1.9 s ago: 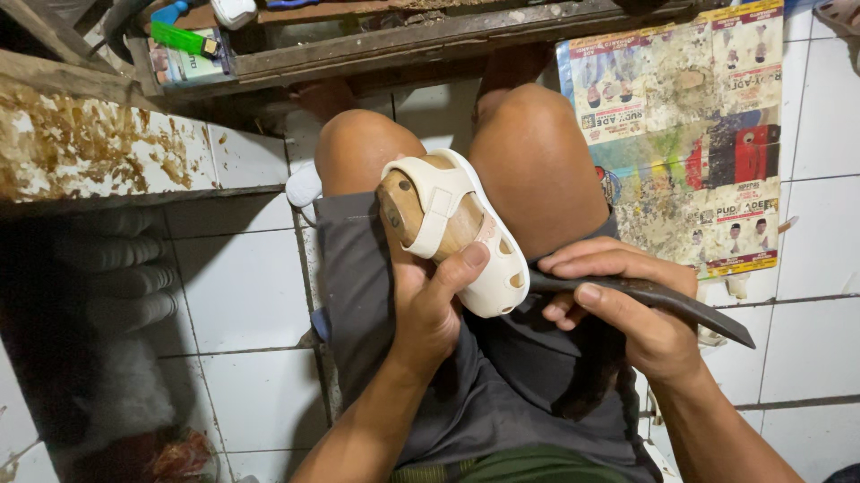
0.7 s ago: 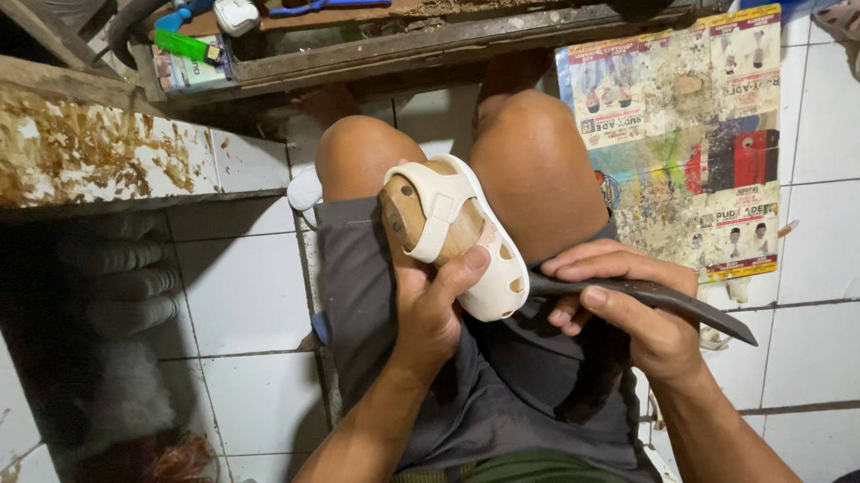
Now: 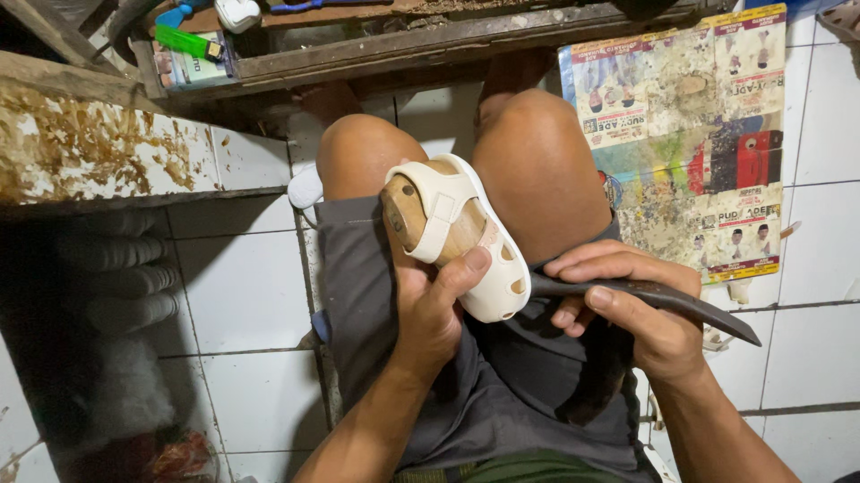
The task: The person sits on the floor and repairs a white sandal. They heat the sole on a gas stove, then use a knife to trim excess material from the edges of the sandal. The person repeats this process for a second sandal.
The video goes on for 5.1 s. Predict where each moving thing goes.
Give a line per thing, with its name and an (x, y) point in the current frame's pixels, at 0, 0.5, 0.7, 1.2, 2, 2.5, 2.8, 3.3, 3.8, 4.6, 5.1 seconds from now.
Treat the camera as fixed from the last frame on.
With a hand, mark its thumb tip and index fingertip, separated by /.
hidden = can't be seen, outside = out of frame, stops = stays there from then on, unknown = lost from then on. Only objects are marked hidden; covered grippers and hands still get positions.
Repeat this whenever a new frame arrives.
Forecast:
white sandal on wooden last: (457, 237) (457, 237) (458, 237) (457, 238) (461, 236) (461, 235) (457, 237) (456, 235) (454, 236) (450, 224) (444, 205)
black cobbler's hammer: (636, 299) (638, 297) (638, 297) (640, 296) (644, 291) (643, 292) (639, 295) (666, 381) (680, 313) (633, 324) (654, 294)
left hand: (475, 257)/(434, 190) (477, 258)/(437, 187) (477, 262)/(429, 186) (475, 259)/(438, 192) (484, 258)/(419, 175) (484, 258)/(428, 178) (476, 258)/(422, 180) (471, 250)/(434, 179) (467, 249)/(425, 184) (453, 213)/(418, 161) (459, 183)/(436, 153)
right hand: (599, 287)/(572, 274) (601, 286)/(577, 274) (604, 286)/(578, 274) (608, 286)/(580, 274) (613, 284)/(586, 273) (612, 283)/(586, 274) (601, 287)/(576, 274) (612, 359)/(591, 341) (622, 301)/(613, 261) (618, 305)/(566, 276) (579, 289)/(548, 264)

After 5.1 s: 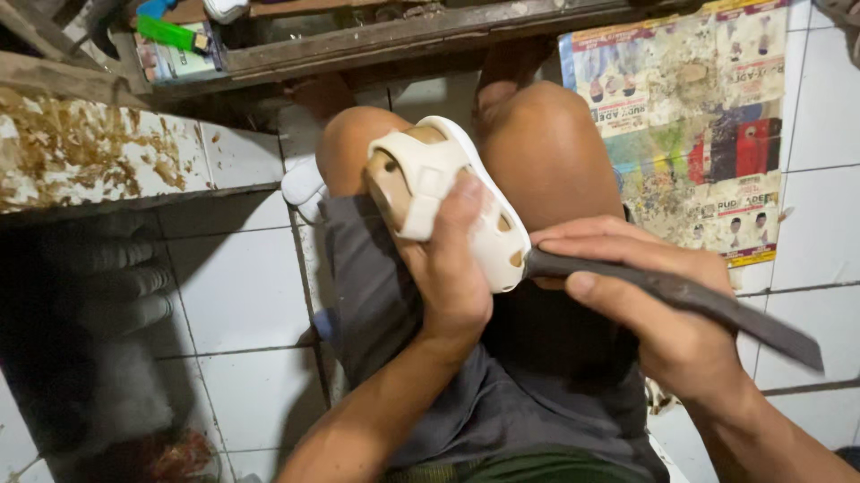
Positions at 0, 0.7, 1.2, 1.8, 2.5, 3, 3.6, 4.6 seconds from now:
white sandal on wooden last: (447, 203) (456, 198) (472, 236) (469, 291) (477, 272) (481, 263) (481, 283) (554, 307)
black cobbler's hammer: (665, 291) (649, 355) (687, 294) (683, 327) (680, 306) (678, 286) (680, 309) (692, 209)
left hand: (463, 180)/(438, 148) (473, 184)/(434, 136) (521, 250)/(424, 182) (425, 297)/(433, 203) (480, 274)/(486, 208) (502, 275)/(489, 205) (485, 283)/(485, 210) (612, 416)/(553, 234)
right hand: (588, 287)/(555, 261) (565, 309)/(561, 271) (605, 287)/(566, 266) (638, 330)/(580, 310) (595, 314)/(561, 286) (566, 278)/(538, 254) (587, 313)/(559, 282) (669, 197)/(666, 173)

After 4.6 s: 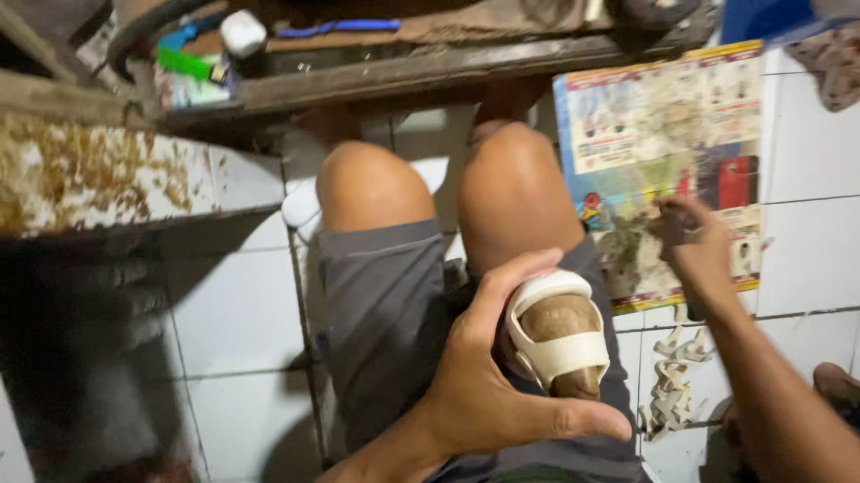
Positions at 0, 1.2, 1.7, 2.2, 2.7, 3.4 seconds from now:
white sandal on wooden last: (558, 335) (586, 415) (636, 362) (642, 251) (627, 254) (480, 326)
black cobbler's hammer: (683, 239) (670, 272) stops
left hand: (616, 445)/(555, 265) outside/(612, 374) (565, 297)/(558, 213) (657, 298)/(668, 199) (624, 309)/(636, 195) (468, 356)/(449, 264)
right hand: (661, 227)/(657, 205) outside/(575, 338) (588, 420)/(658, 428) (657, 261)/(656, 177) (618, 274)/(624, 204) (583, 354)/(514, 284)

